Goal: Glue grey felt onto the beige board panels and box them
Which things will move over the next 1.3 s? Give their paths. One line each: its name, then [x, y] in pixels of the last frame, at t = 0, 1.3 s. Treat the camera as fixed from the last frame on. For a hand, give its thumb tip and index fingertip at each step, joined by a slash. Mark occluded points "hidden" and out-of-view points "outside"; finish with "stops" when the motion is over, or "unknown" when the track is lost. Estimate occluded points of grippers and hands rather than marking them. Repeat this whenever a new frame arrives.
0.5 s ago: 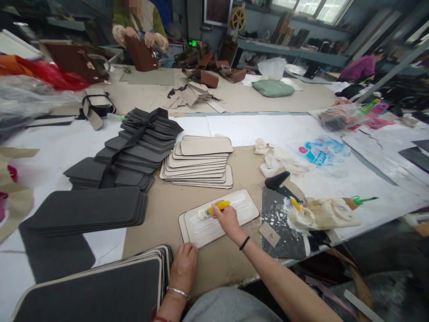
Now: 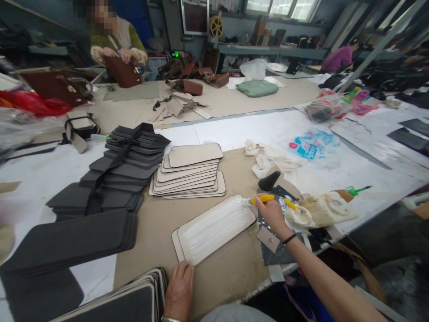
yellow-handled glue brush: [259, 199] [233, 214]
right hand: [255, 197]/[254, 198] [227, 211]/[228, 219]

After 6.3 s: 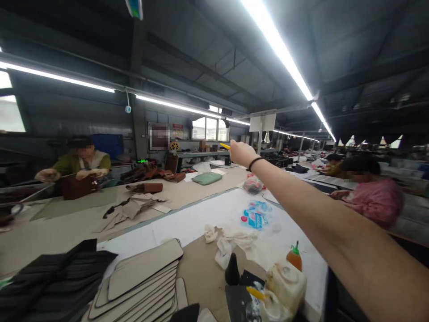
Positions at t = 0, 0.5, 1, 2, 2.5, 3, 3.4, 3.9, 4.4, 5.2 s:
yellow-handled glue brush: [227, 147] outside outside [214, 319] [215, 317] [212, 318] [213, 311] [214, 306] [215, 317] outside
right hand: [228, 154]/[229, 151] outside outside outside outside outside outside/[216, 321] outside outside outside

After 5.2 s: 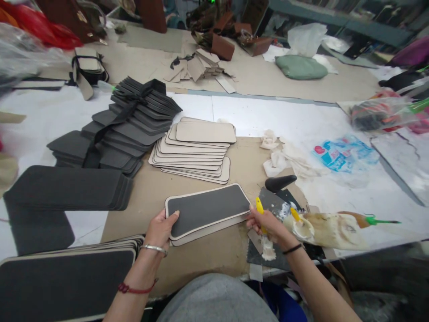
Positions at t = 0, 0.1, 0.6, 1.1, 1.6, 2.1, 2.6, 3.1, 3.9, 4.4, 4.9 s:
yellow-handled glue brush: [261, 217] [260, 216] [257, 209] [256, 209] [260, 213] [194, 231] [130, 281] [136, 286] [150, 251] [148, 251] [165, 240]
beige board panel: [208, 210] [208, 213] [207, 218] [210, 215] [209, 212] [117, 248] [58, 291] [71, 288] [87, 278] [86, 277] [79, 269]
grey felt sheet: [208, 210] [207, 213] [206, 218] [211, 215] [210, 211] [126, 242] [70, 282] [79, 282] [92, 274] [90, 275] [80, 269]
left hand: [180, 213]/[180, 206] [179, 214]/[179, 208] [177, 223]/[177, 218] [177, 224]/[176, 220] [166, 223]/[167, 218] outside outside outside outside outside outside
right hand: [250, 207]/[250, 219] [249, 204]/[250, 215] [245, 207]/[248, 212] [244, 207]/[247, 211] [246, 209]/[248, 211] [173, 245]/[191, 241] [100, 316]/[133, 298] [113, 312]/[132, 307] [134, 262]/[146, 261] [132, 260]/[141, 260] [157, 243]/[161, 248]

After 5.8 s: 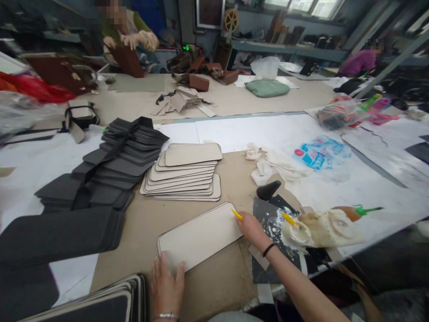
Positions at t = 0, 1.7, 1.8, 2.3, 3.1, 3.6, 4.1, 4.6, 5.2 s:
yellow-handled glue brush: [239, 217] [317, 229] [313, 230] [317, 246] [202, 231] [225, 218] [246, 214] [186, 227] [247, 201]
beige board panel: [200, 237] [207, 232] stops
left hand: [177, 263]/[162, 255] [188, 266]/[187, 253] [187, 266]/[187, 253] [187, 266]/[187, 256] [182, 270]/[184, 263] stops
right hand: [237, 218]/[238, 219] [308, 229]/[308, 229] [307, 231]/[306, 230] [306, 244]/[305, 244] [196, 229]/[199, 229] [219, 215]/[223, 216] [238, 214]/[240, 214] [182, 222]/[186, 223] [242, 197]/[243, 200]

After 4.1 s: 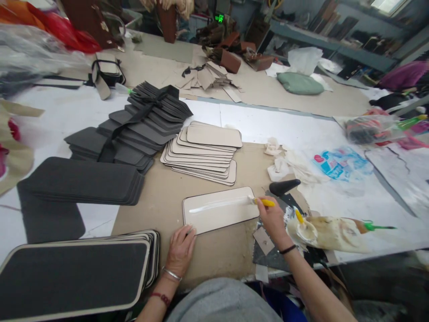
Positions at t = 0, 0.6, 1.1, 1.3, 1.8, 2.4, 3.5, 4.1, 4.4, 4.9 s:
yellow-handled glue brush: [263, 202] [206, 200] [264, 192] [262, 194] [245, 201] [254, 214] [248, 221] [279, 215] [279, 209] [255, 198]
right hand: [256, 200]/[256, 201] [204, 195]/[205, 198] [260, 186]/[259, 190] [257, 189]/[256, 192] [242, 197]/[241, 199] [250, 213]/[248, 211] [244, 217]/[243, 217] [272, 211]/[270, 211] [271, 203]/[270, 204] [250, 194]/[249, 195]

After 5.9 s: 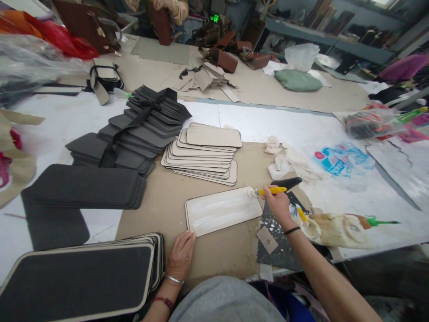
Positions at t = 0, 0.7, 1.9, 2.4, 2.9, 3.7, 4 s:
yellow-handled glue brush: [269, 191] [218, 217] [145, 171] [125, 180] [145, 177] [262, 196] [258, 195]
grey felt sheet: [86, 184] [86, 184] [86, 184] [78, 189] [79, 199] [229, 213] [228, 210]
right hand: [265, 187]/[265, 191] [216, 212]/[215, 214] [139, 181]/[149, 175] [126, 189]/[128, 177] [135, 181]/[137, 182] [258, 200]/[259, 201] [254, 197]/[258, 199]

